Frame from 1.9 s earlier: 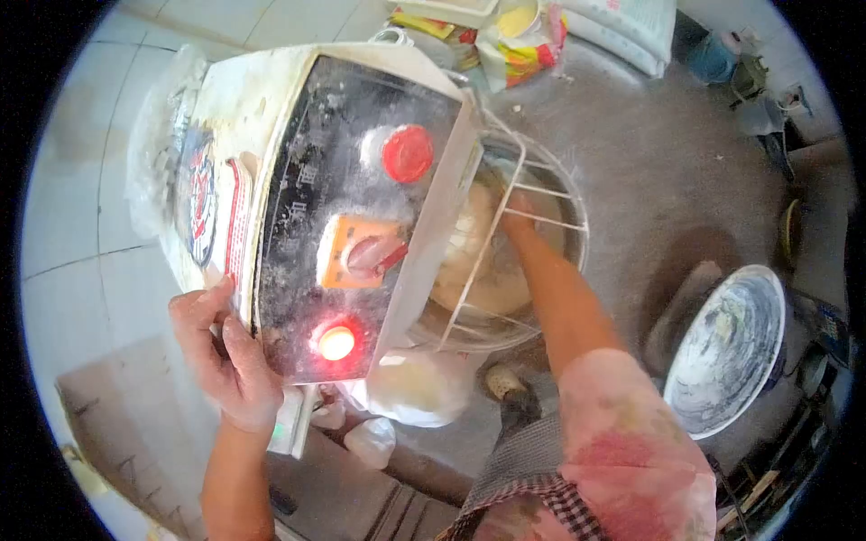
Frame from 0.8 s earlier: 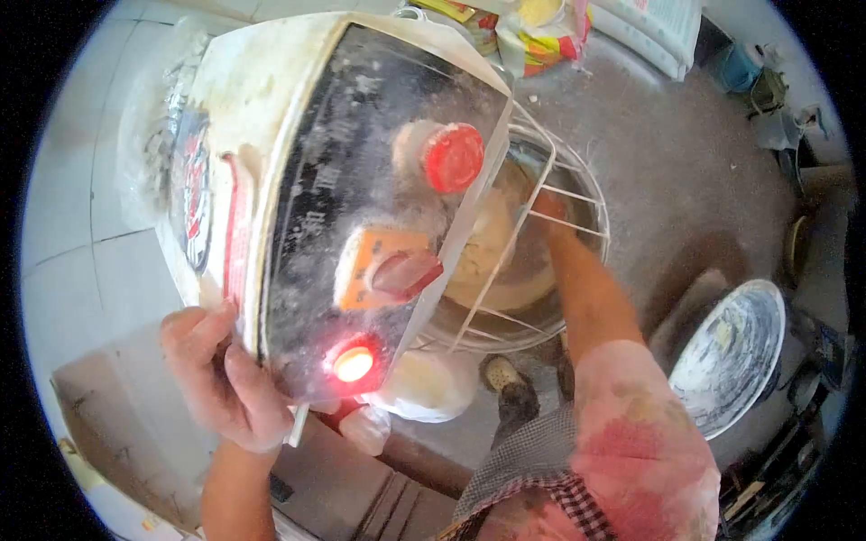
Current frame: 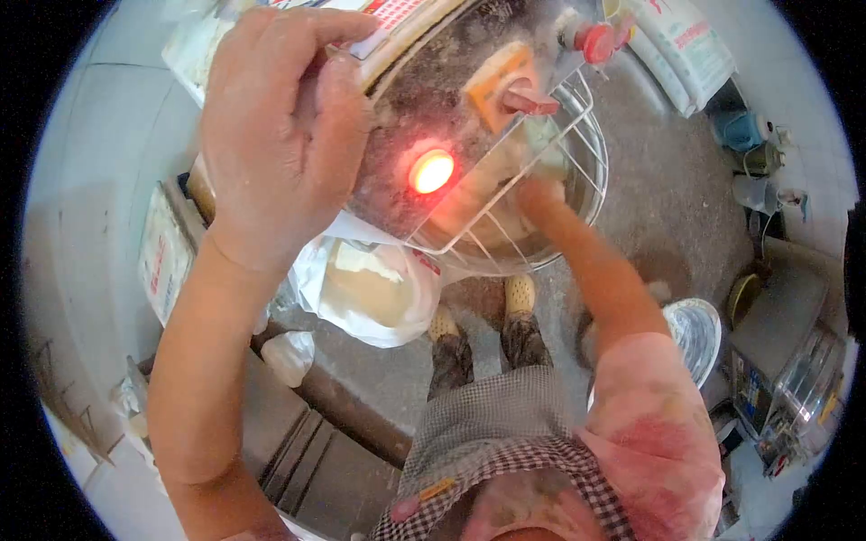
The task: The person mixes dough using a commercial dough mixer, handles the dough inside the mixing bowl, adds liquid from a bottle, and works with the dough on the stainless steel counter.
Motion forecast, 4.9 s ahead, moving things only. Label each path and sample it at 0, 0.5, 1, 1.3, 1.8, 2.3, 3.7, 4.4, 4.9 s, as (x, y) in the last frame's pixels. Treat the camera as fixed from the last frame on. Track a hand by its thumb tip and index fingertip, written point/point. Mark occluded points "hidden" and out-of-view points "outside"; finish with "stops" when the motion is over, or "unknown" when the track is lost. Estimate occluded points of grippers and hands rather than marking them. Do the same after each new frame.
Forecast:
metal scraper with wooden handle: hidden hidden (538, 207) (547, 228) (564, 333) (479, 417) (575, 390) (570, 382) (580, 380)
lump of dough: (476, 200) (476, 200) (476, 200) (476, 200) (476, 200) (476, 200) (459, 179) (464, 186) (470, 168)
left hand: (338, 57)/(369, 32) (322, 63)/(353, 37) (322, 60)/(350, 35) (314, 62)/(330, 35) (509, 381)/(510, 362) (473, 412)/(495, 409) (580, 390)/(593, 379) (577, 380)/(590, 371) (586, 378)/(599, 370)
right hand: (524, 203)/(524, 199) (536, 189)/(539, 188) (548, 216)/(548, 217) (563, 241)/(563, 231) (583, 343)/(570, 350) (566, 277)/(564, 278) (496, 236)/(496, 233) (479, 157)/(464, 157) (453, 224)/(445, 209)

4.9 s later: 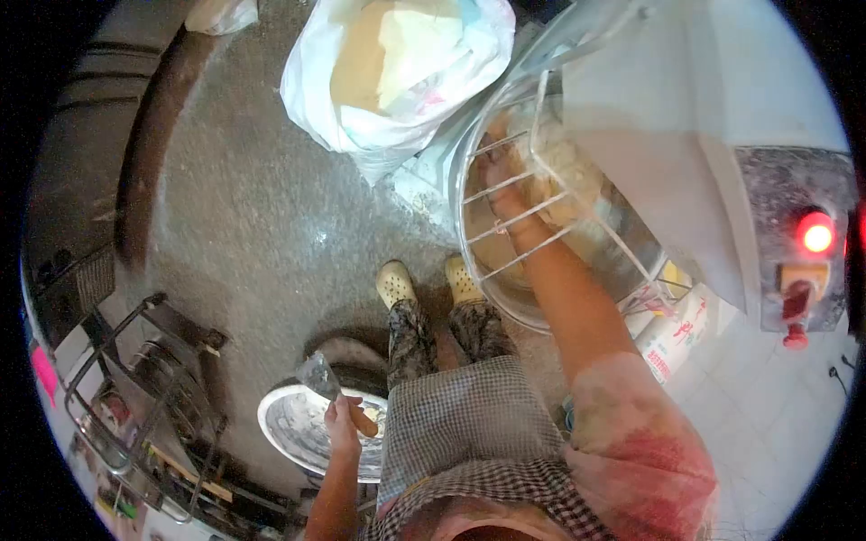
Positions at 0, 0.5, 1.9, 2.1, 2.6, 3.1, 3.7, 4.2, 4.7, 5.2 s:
metal scraper with wooden handle: (332, 388) (335, 384) (332, 382) (334, 375) (331, 382) (321, 414) (289, 500) (275, 452) (328, 418) (391, 380)
plastic bottle with blue label: hidden hidden hidden hidden hidden hidden hidden (455, 242) (455, 242) (441, 384)
lump of dough: (555, 176) (556, 190) (557, 183) (557, 182) (572, 198) (550, 214) stops
left hand: (340, 396)/(354, 403) (343, 392)/(356, 399) (339, 390)/(353, 396) (345, 385)/(358, 392) (343, 394)/(357, 400) (335, 423)/(350, 423) (305, 507)/(317, 508) (287, 459)/(301, 460) (357, 417)/(357, 417) (408, 412)/(408, 397)
right hand: (473, 159)/(485, 147) (462, 205)/(470, 196) (466, 171)/(476, 165) (463, 203)/(468, 199) (504, 211)/(485, 213) (567, 201)/(567, 192) (574, 241)/(587, 226) (499, 302)/(504, 281) (475, 254)/(483, 248) (475, 390)/(460, 365)

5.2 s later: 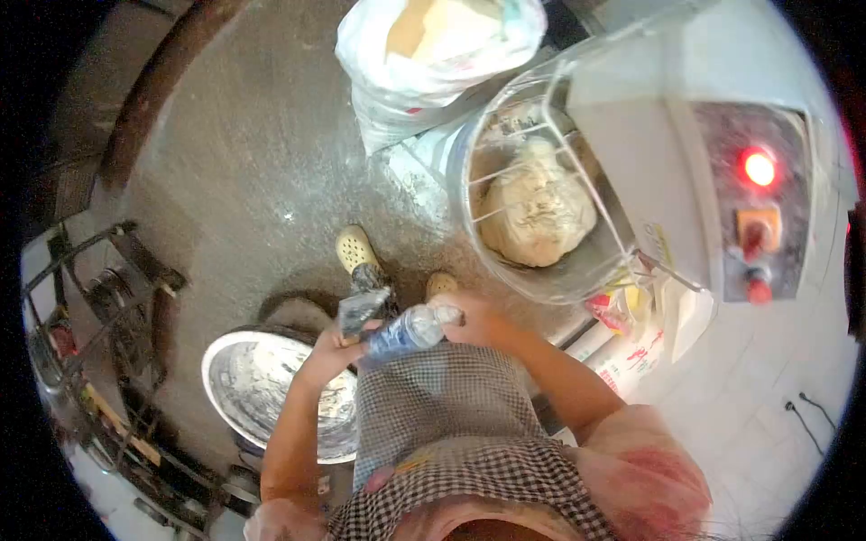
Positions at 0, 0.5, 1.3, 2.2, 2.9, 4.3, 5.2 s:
metal scraper with wooden handle: (359, 314) (494, 298) (522, 250) (428, 320) (347, 327) (332, 320) (334, 310)
plastic bottle with blue label: (406, 333) (493, 351) (513, 305) (546, 317) (540, 317) (530, 277) (535, 276)
left hand: (370, 350)/(372, 337) (515, 351)/(514, 348) (533, 293)/(524, 301) (441, 358)/(438, 350) (369, 353)/(368, 350) (356, 345)/(357, 341) (359, 338)/(359, 331)
right hand: (445, 331)/(434, 304) (550, 298)/(523, 299) (544, 278)/(522, 285) (554, 310)/(552, 309) (551, 301)/(543, 312) (577, 255)/(556, 249) (566, 250)/(546, 255)

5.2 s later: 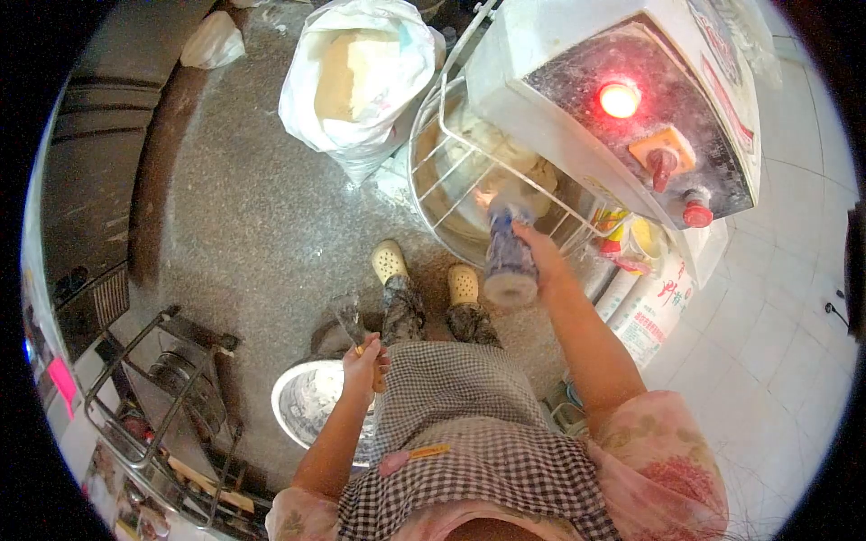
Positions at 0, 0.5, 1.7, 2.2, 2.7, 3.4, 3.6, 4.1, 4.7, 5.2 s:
metal scraper with wooden handle: (353, 326) (413, 291) (334, 316) (336, 315) (394, 282) (492, 215) (498, 231) (490, 262) (431, 273) (391, 306)
plastic bottle with blue label: (510, 252) (461, 307) (381, 335) (384, 338) (429, 312) (494, 246) (499, 257) (503, 278) (459, 275) (419, 307)
lump of dough: (501, 162) (501, 162) (495, 158) (485, 147) (493, 149) (497, 154) (497, 154) (497, 154) (497, 154) (502, 163)
left hand: (376, 342)/(378, 337) (437, 322)/(440, 310) (374, 356)/(382, 328) (375, 359)/(383, 330) (427, 334)/(429, 307) (499, 244)/(469, 208) (510, 269)/(478, 231) (507, 302)/(488, 267) (458, 307)/(451, 275) (421, 341)/(416, 298)
right hand: (511, 228)/(500, 235) (463, 301)/(460, 289) (452, 226)/(457, 227) (497, 160)/(501, 154) (508, 184)/(516, 178) (504, 220)/(492, 218) (512, 232)/(497, 228) (513, 265)/(501, 264) (478, 282)/(477, 260) (507, 208)/(511, 200)

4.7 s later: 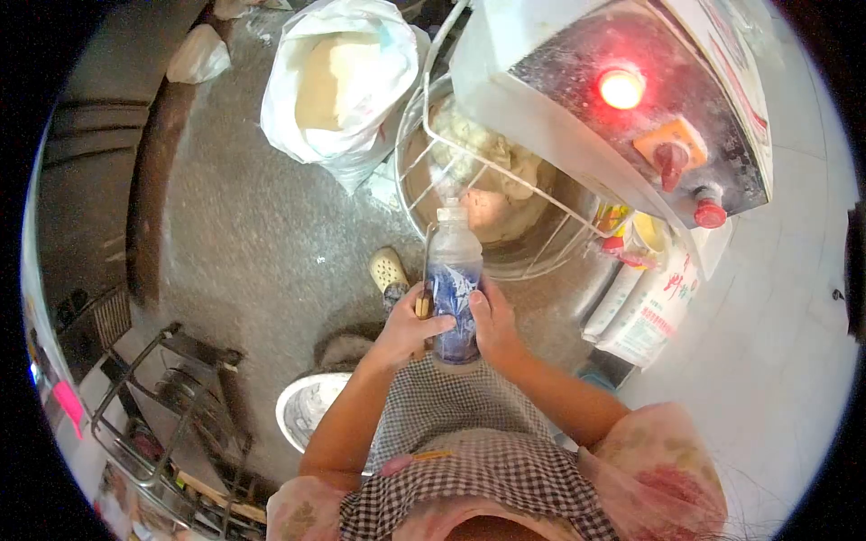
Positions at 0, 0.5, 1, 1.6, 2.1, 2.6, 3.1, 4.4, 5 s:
metal scraper with wooden handle: (425, 287) (385, 322) (372, 322) (369, 327) (369, 326) (366, 327) (366, 322) (460, 271) (456, 257)
plastic bottle with blue label: (455, 287) (415, 322) (402, 333) (398, 333) (398, 331) (396, 331) (398, 327) (488, 272) (489, 268)
lump of dough: (487, 156) (495, 164) (494, 163) (487, 161) (493, 164) (496, 161) (496, 171) (483, 169) (483, 169)
left hand: (455, 321)/(446, 286) (418, 359)/(411, 312) (403, 365)/(397, 325) (399, 361)/(394, 324) (400, 359)/(394, 326) (400, 359)/(394, 325) (402, 357)/(396, 321) (491, 280)/(487, 267) (489, 262)/(481, 255)
right hand: (474, 295)/(473, 269) (503, 211)/(507, 202) (478, 179)/(479, 173) (428, 209)/(432, 204) (427, 218)/(431, 211) (442, 231)/(445, 226) (453, 228)/(455, 226) (515, 199)/(516, 192) (520, 200)/(515, 199)

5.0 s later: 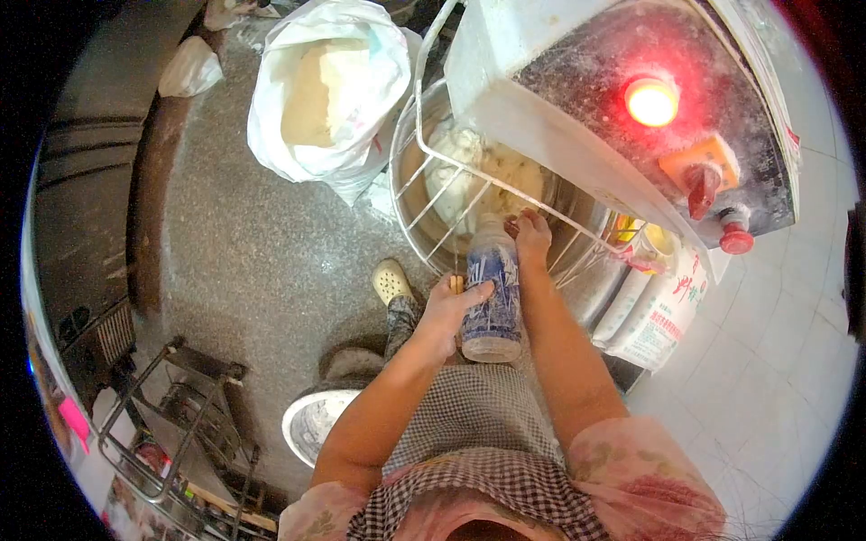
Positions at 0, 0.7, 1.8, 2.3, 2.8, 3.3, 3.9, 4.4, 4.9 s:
metal scraper with wooden handle: (456, 280) (414, 358) (362, 346) (358, 344) (363, 346) (368, 341) (368, 349) (373, 365) (373, 367)
plastic bottle with blue label: (491, 291) (443, 370) (390, 358) (387, 356) (390, 353) (393, 350) (394, 356) (401, 370) (402, 374)
lump of dough: (480, 179) (480, 179) (477, 166) (472, 153) (488, 163) (497, 161) (502, 177) (486, 161) (467, 158)
left hand: (491, 285)/(482, 276) (430, 400)/(426, 359) (382, 386)/(387, 351) (377, 382)/(386, 348) (381, 379)/(388, 348) (388, 372)/(389, 346) (389, 382)/(391, 351) (397, 399)/(397, 365) (398, 403)/(397, 364)
right hand: (523, 212)/(519, 210) (484, 212)/(491, 204) (497, 181)/(494, 180) (501, 165)/(503, 163) (435, 207)/(439, 199) (403, 177)/(407, 169) (437, 233)/(440, 228) (458, 241)/(459, 242) (506, 167)/(504, 169)

